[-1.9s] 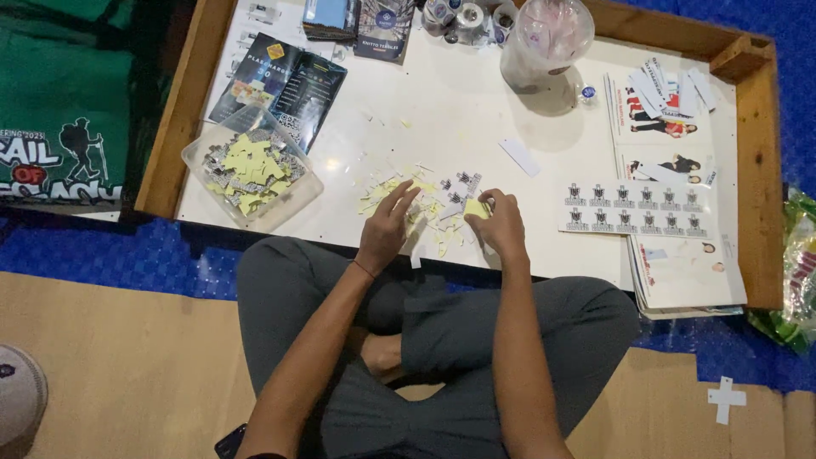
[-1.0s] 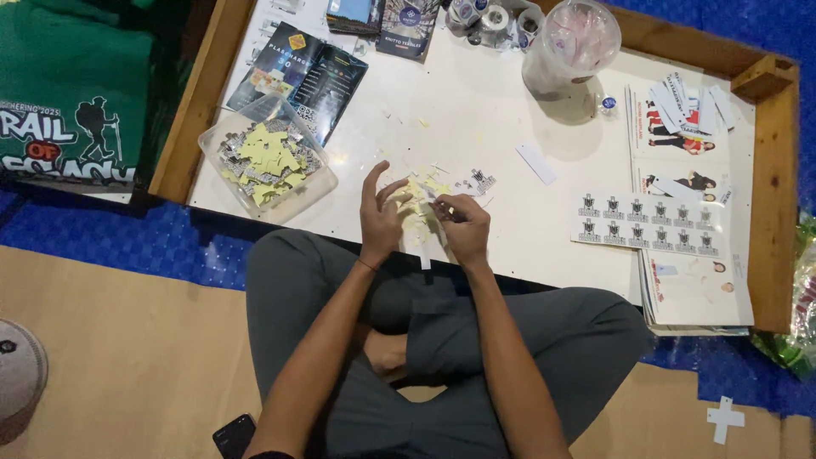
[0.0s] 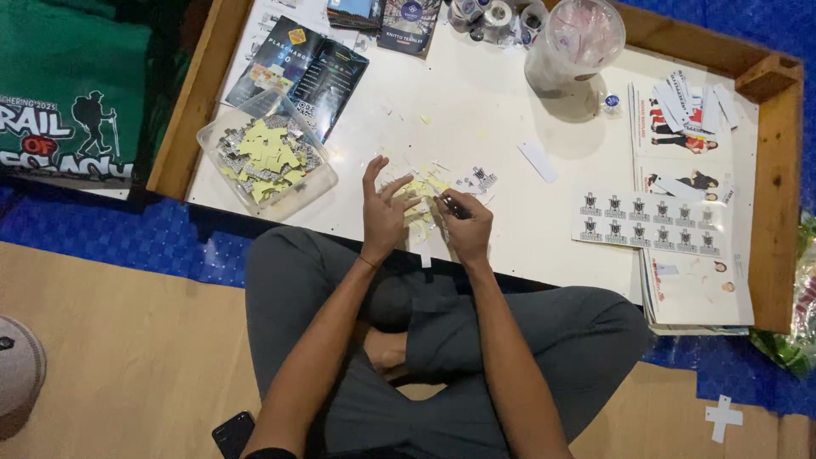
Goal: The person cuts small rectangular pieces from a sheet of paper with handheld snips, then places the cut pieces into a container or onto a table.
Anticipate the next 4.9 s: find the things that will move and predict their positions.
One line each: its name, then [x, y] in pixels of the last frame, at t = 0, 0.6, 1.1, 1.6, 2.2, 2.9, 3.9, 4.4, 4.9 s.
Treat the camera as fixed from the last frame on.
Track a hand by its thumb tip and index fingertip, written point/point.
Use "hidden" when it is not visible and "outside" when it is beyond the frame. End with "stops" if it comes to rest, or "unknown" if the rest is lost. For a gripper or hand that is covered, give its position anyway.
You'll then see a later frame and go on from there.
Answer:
small black snips: [454, 207] [441, 212] [445, 208] [451, 207] [457, 205] [425, 213] stops
left hand: [399, 204]/[379, 157] [420, 194]/[416, 186] [417, 196]/[403, 172] [418, 201]/[407, 170] [431, 204]/[424, 193] [419, 193]/[412, 186] [419, 192]/[412, 185] [420, 195]/[414, 186] [423, 197]/[416, 191]
right hand: [437, 201]/[441, 194] [423, 208]/[426, 201] [421, 211]/[428, 205] [426, 209]/[432, 205] [430, 203]/[436, 204] [419, 205]/[419, 192] [432, 200]/[418, 195] stops

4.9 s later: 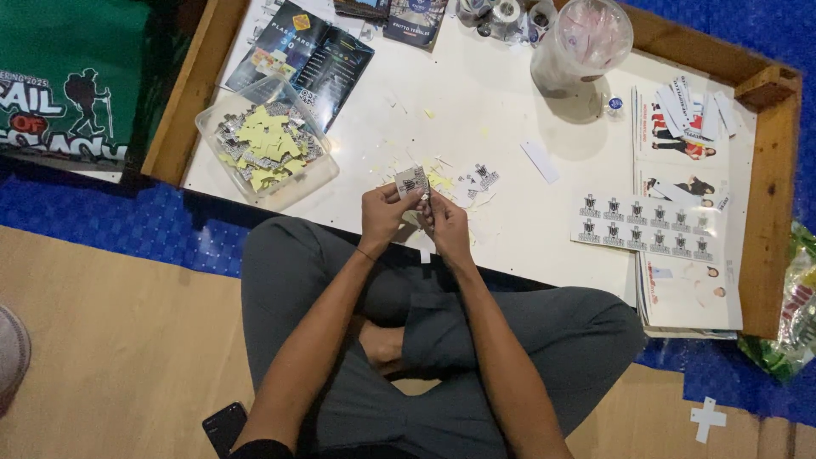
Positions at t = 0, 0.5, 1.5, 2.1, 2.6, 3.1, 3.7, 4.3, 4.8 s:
small printed paper label: [412, 182] [412, 184] [412, 182] [413, 183] [413, 183] [413, 183] [414, 184] [424, 193] [425, 194]
left hand: [425, 191]/[418, 185] [423, 191]/[415, 185] [422, 191]/[416, 182] [422, 191]/[417, 185] [424, 193]/[417, 185] [422, 191]/[413, 175] [423, 192]/[416, 182] [431, 202]/[426, 198] [434, 201]/[429, 197]
right hand: [430, 195]/[421, 188] [434, 196]/[428, 185] [433, 196]/[427, 184] [434, 196]/[434, 178] [434, 196]/[436, 176] [435, 195]/[435, 177] [437, 195]/[435, 177] [444, 191]/[443, 170] [445, 190]/[446, 170]

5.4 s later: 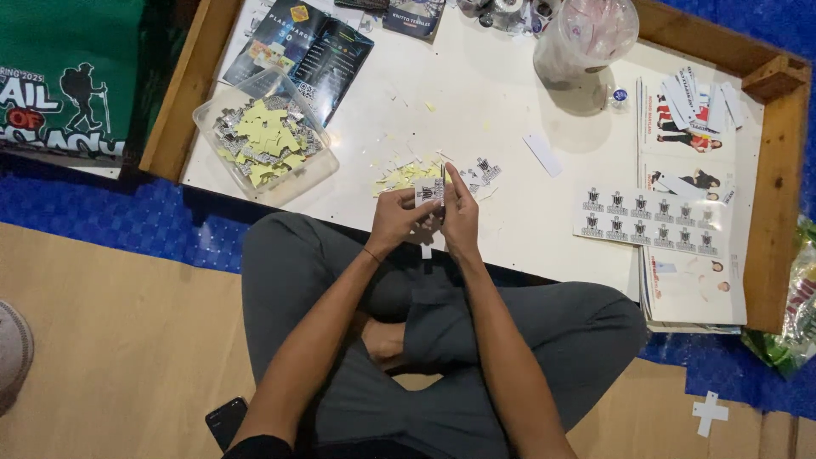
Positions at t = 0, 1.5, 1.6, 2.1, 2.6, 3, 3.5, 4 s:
small black snips: [444, 189] [441, 186] [442, 187] [444, 191] [458, 190] [456, 192] [466, 197] [454, 202]
small printed paper label: [428, 193] [429, 196] [429, 196] [421, 190] [429, 178] [428, 177] [424, 177] [408, 171]
left hand: [426, 201]/[422, 196] [438, 206]/[430, 208] [439, 207]/[431, 209] [430, 201]/[424, 206] [426, 187]/[423, 196] [424, 185]/[422, 182] [420, 182]/[407, 185] [404, 179]/[413, 170]
right hand: [451, 181]/[454, 158] [449, 183]/[457, 157] [449, 184]/[457, 158] [451, 182]/[442, 171] [443, 184]/[445, 193] [441, 183]/[442, 194] [454, 194]/[450, 173] [444, 198]/[444, 163]

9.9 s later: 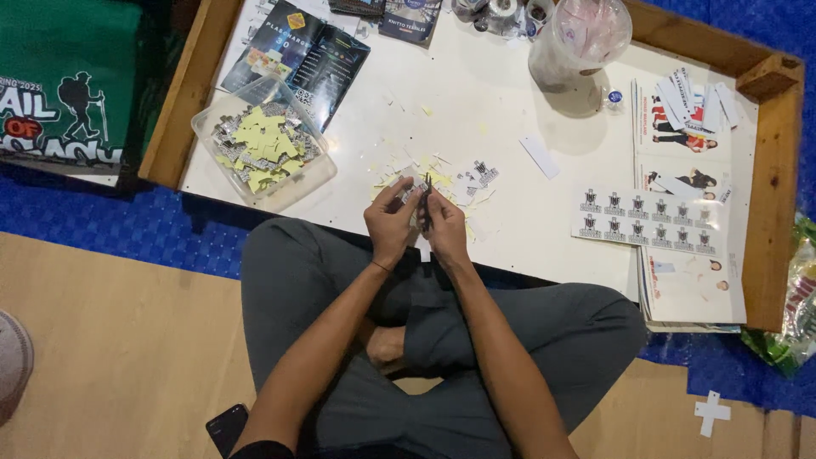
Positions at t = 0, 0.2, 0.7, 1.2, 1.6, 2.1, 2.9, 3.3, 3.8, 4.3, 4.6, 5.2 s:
small black snips: [427, 201] [427, 201] [428, 207] [428, 208] [427, 206] [428, 205] [433, 208] [435, 209] [451, 193] [454, 193] [454, 192] [444, 207]
small printed paper label: [412, 184] [412, 183] [411, 181] [412, 181] [413, 181] [417, 184] [423, 190] [425, 191] [424, 199] [427, 183] [425, 179] [415, 174]
left hand: [420, 191]/[408, 176] [420, 192]/[410, 176] [421, 188]/[414, 171] [418, 189]/[414, 173] [420, 192]/[414, 174] [423, 196]/[414, 172] [431, 203]/[424, 174] [432, 204]/[425, 176] [432, 207]/[425, 196] [418, 191]/[410, 176] [419, 193]/[411, 182] [410, 189]/[403, 181]
right hand: [430, 195]/[423, 183] [432, 196]/[425, 183] [429, 196]/[422, 184] [434, 197]/[424, 185] [433, 198]/[427, 187] [431, 196]/[424, 189] [438, 194]/[433, 186] [439, 194]/[434, 187] [434, 193]/[435, 194] [440, 191]/[441, 192] [441, 191]/[443, 182] [424, 204]/[428, 200]

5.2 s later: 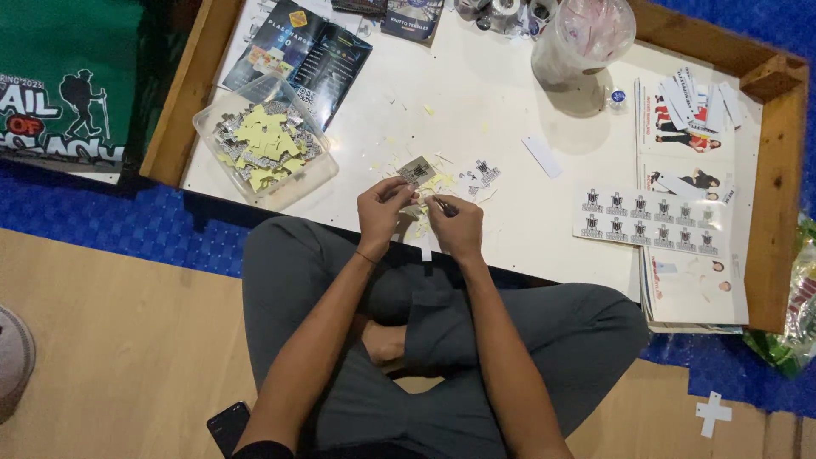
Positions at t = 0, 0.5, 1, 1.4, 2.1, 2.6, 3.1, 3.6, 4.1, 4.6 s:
small black snips: [445, 205] [428, 199] stops
left hand: [411, 187]/[404, 179] [413, 187]/[405, 178] [416, 189]/[408, 181] [416, 190]/[409, 182] [416, 189]/[406, 181] [418, 189]/[406, 181] [421, 191]/[414, 181] [421, 193]/[413, 181] [419, 188]/[413, 184] [417, 190]/[413, 195]
right hand: [425, 202]/[430, 198] [421, 191]/[417, 215] [425, 192]/[423, 217] [427, 192]/[423, 216] [425, 192]/[421, 218] [428, 193]/[424, 220] [431, 190]/[431, 218] [428, 196]/[430, 223] [424, 195]/[419, 209] [430, 192]/[421, 205]

